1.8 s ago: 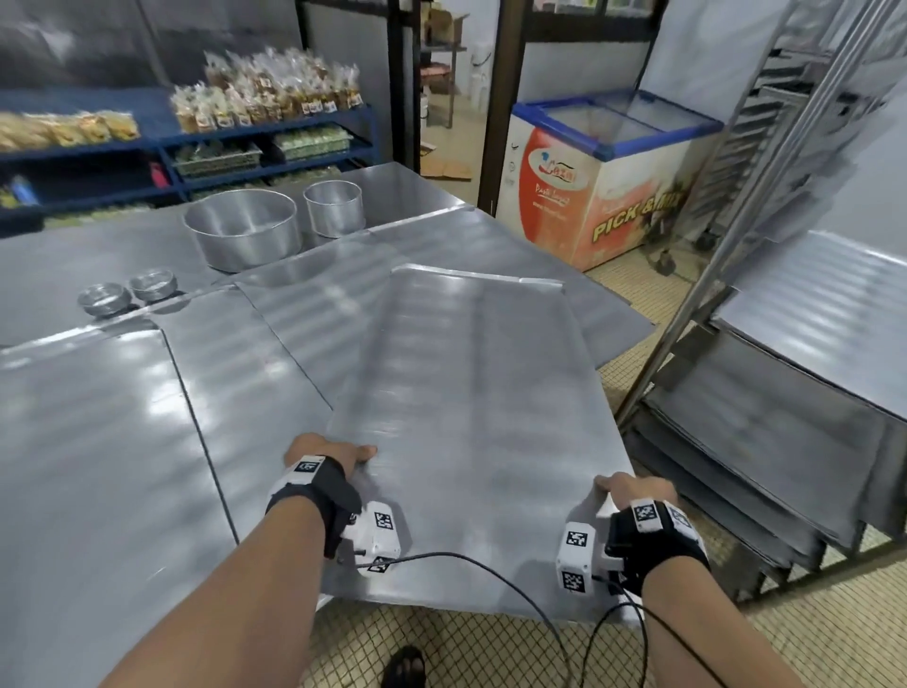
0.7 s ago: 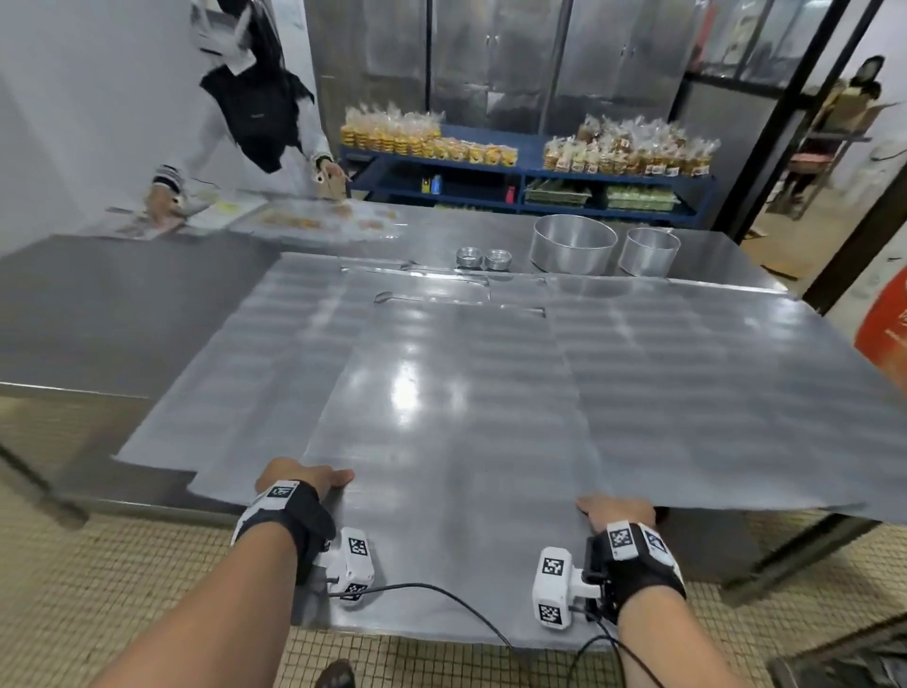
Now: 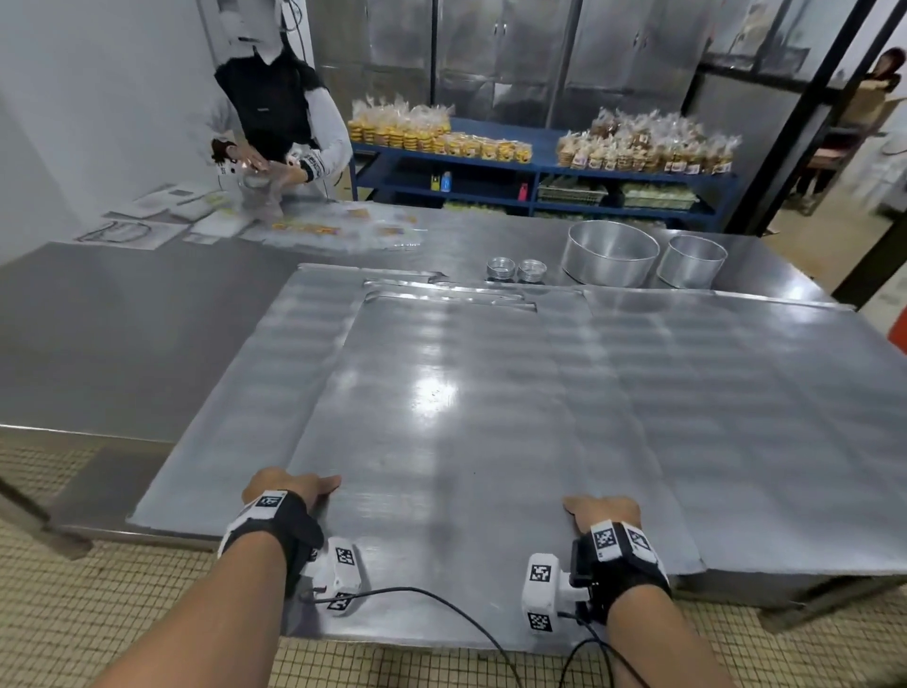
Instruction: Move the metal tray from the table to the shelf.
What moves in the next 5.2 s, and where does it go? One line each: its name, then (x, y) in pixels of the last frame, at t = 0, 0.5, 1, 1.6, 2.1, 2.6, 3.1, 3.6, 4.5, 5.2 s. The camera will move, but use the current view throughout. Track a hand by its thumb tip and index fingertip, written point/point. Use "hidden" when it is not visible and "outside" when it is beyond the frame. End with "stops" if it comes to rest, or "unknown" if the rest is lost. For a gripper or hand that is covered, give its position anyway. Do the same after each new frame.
flat metal baking tray: (446, 447) (424, 421) (417, 418) (405, 417) (398, 482) (391, 558) (398, 552) (402, 570) outside outside
left hand: (341, 479)/(299, 494) (326, 452)/(284, 463) (324, 455)/(280, 471) (312, 454)/(272, 458) (289, 518)/(251, 527) (267, 610)/(235, 619) (290, 539)/(258, 534) (298, 543)/(255, 563) (490, 600)/(448, 582) (799, 626)/(746, 582)
right hand: (566, 510)/(578, 520) (521, 488)/(534, 498) (511, 482)/(540, 489) (520, 473)/(541, 478) (530, 564)/(570, 575) (539, 677)/(571, 670) (522, 555)/(561, 584) (540, 583)/(571, 621) outside outside

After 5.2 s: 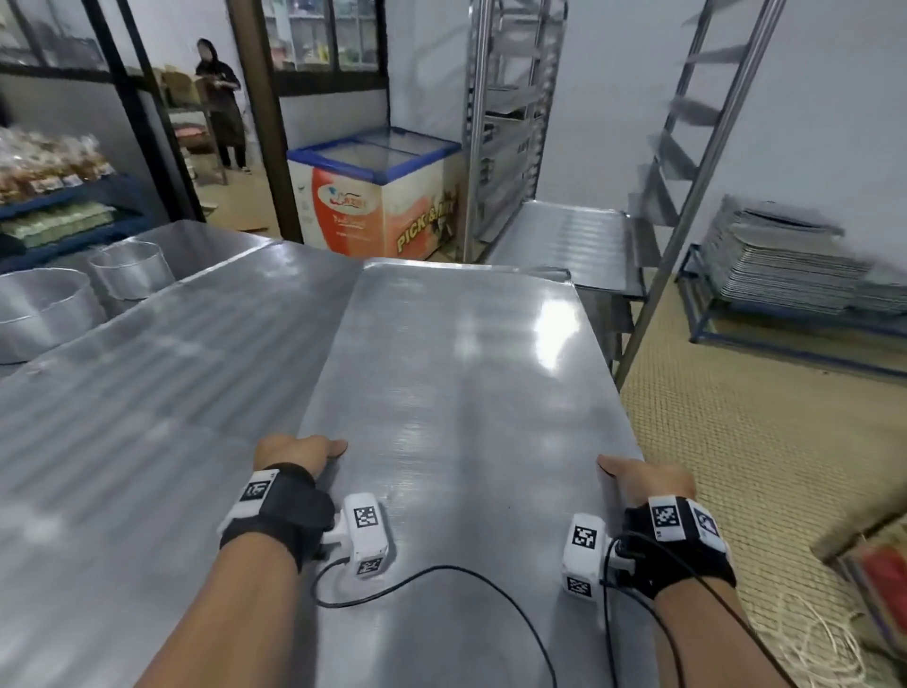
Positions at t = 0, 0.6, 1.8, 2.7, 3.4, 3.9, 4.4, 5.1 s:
flat metal baking tray: (468, 454) (518, 436) (542, 358) (543, 346) (544, 340) (545, 336) (544, 320) (545, 323)
left hand: (348, 445)/(317, 454) (417, 409)/(390, 413) (472, 345)/(446, 351) (491, 316)/(468, 324) unknown
right hand: (604, 458)/(627, 482) (632, 460)/(648, 482) (618, 376)/(633, 392) (607, 344)/(616, 357) unknown

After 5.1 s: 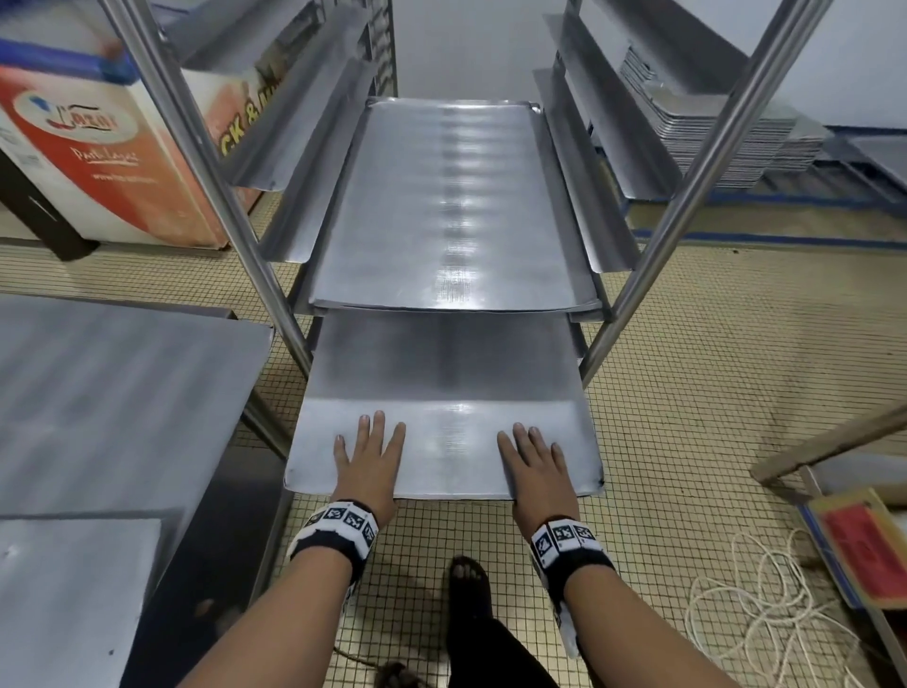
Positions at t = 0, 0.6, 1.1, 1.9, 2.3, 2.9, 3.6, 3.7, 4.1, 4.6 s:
flat metal baking tray: (446, 383) (450, 359) (451, 354) (454, 346) (439, 333) (439, 333) hidden hidden hidden hidden
left hand: (376, 493)/(396, 419) (401, 423)/(408, 351) (396, 371)/(409, 329) (400, 363)/(403, 327) (365, 428)/(359, 414) outside outside outside outside outside
right hand: (535, 487)/(505, 426) (522, 408)/(502, 352) (519, 372)/(499, 325) (515, 358)/(503, 325) (460, 408)/(455, 392) (111, 570)/(120, 539) (49, 624)/(65, 529) (36, 619)/(22, 553) outside outside

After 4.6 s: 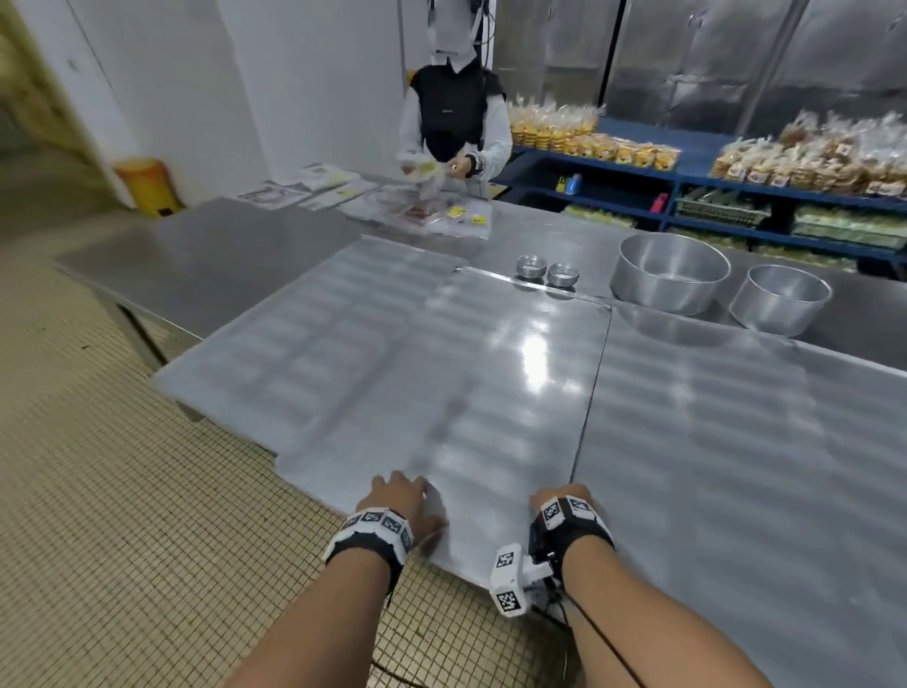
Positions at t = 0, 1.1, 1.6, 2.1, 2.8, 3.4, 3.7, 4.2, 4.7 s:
flat metal baking tray: (475, 397) (519, 456) (629, 495) (710, 506) (737, 498) (709, 482) (651, 466) (544, 464) (510, 538)
left hand: (442, 518)/(424, 487) (402, 491)/(354, 494) (493, 515)/(434, 506) (560, 523)/(490, 516) (581, 529)/(517, 528) (562, 517)/(502, 500) (520, 492)/(476, 491) (429, 493)/(396, 495) (393, 567)/(353, 558)
right hand: (540, 512)/(537, 501) (641, 580)/(638, 572) (769, 680)/(762, 663) (866, 658)/(886, 670) (864, 632)/(873, 646) (847, 639)/(859, 650) (799, 631)/(816, 644) (668, 621)/(677, 632) outside

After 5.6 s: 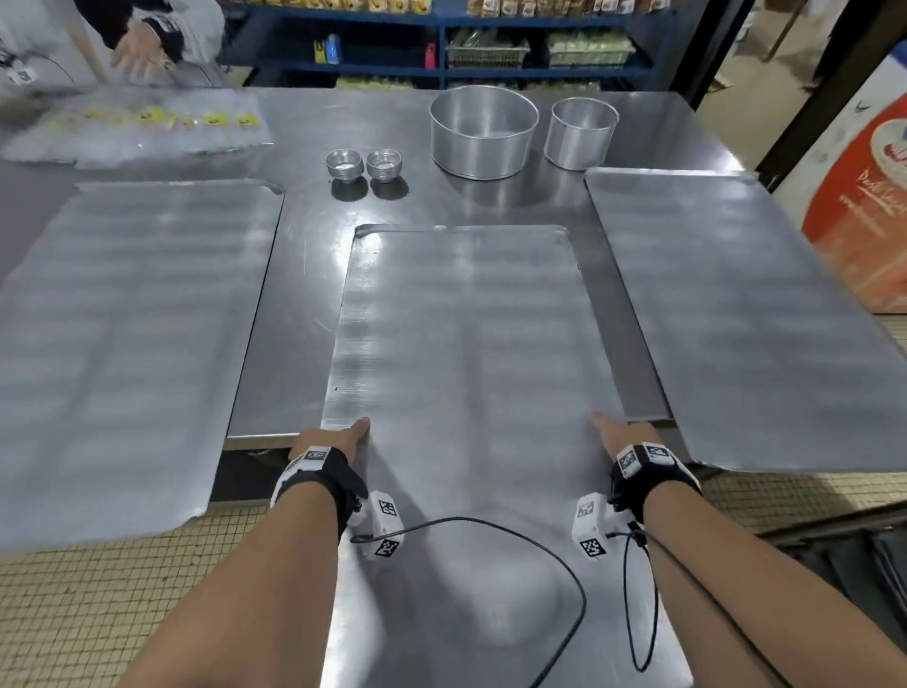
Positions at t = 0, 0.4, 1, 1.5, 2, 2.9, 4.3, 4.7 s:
flat metal baking tray: (475, 426) (474, 435) (484, 536) (566, 544) (643, 621) outside outside outside
left hand: (370, 417)/(341, 446) (367, 435)/(336, 470) (353, 498)/(309, 524) (391, 440)/(369, 459) (516, 442)/(474, 425) (839, 612)/(801, 561) outside outside
right hand: (588, 417)/(616, 438) (589, 435)/(627, 460) (632, 535)/(672, 559) (789, 645)/outside outside outside outside outside

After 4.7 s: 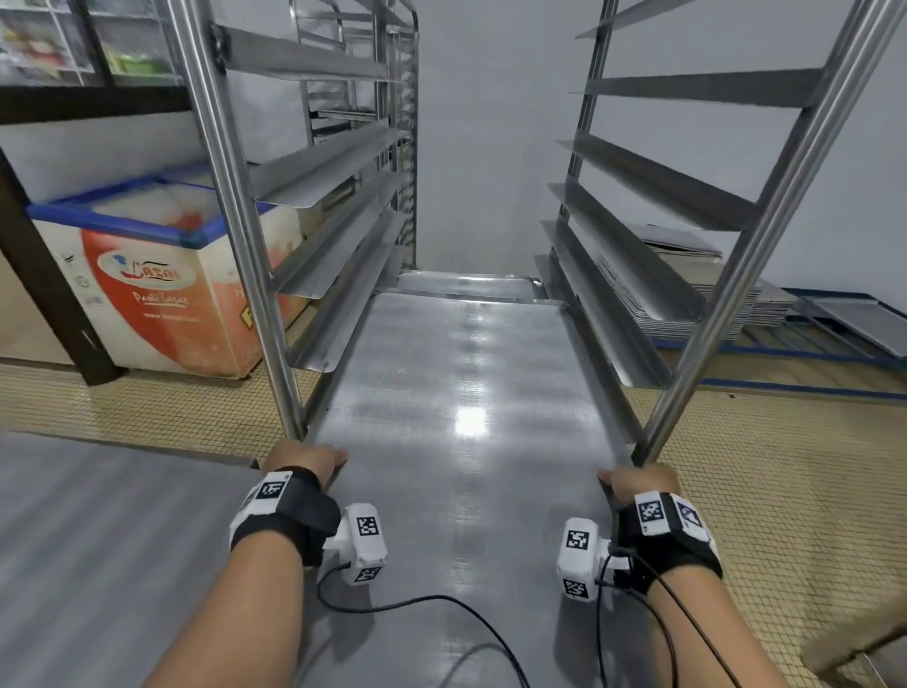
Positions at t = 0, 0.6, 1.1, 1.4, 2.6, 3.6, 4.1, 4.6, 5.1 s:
flat metal baking tray: (471, 461) (472, 439) (455, 467) (459, 485) (471, 379) (481, 318) (478, 336) stops
left hand: (344, 455)/(307, 460) (361, 427)/(333, 430) (446, 553)/(407, 519) outside/(435, 567) (427, 542)/(447, 454) (433, 430)/(451, 374) (434, 454)/(428, 398) (252, 568)/(215, 536) outside
right hand: (601, 480)/(627, 483) (585, 436)/(613, 449) (507, 545)/(545, 526) outside/(501, 572) (536, 543)/(523, 464) (534, 430)/(517, 397) (497, 452)/(499, 406) (335, 532)/(330, 490) (237, 551)/(229, 513)

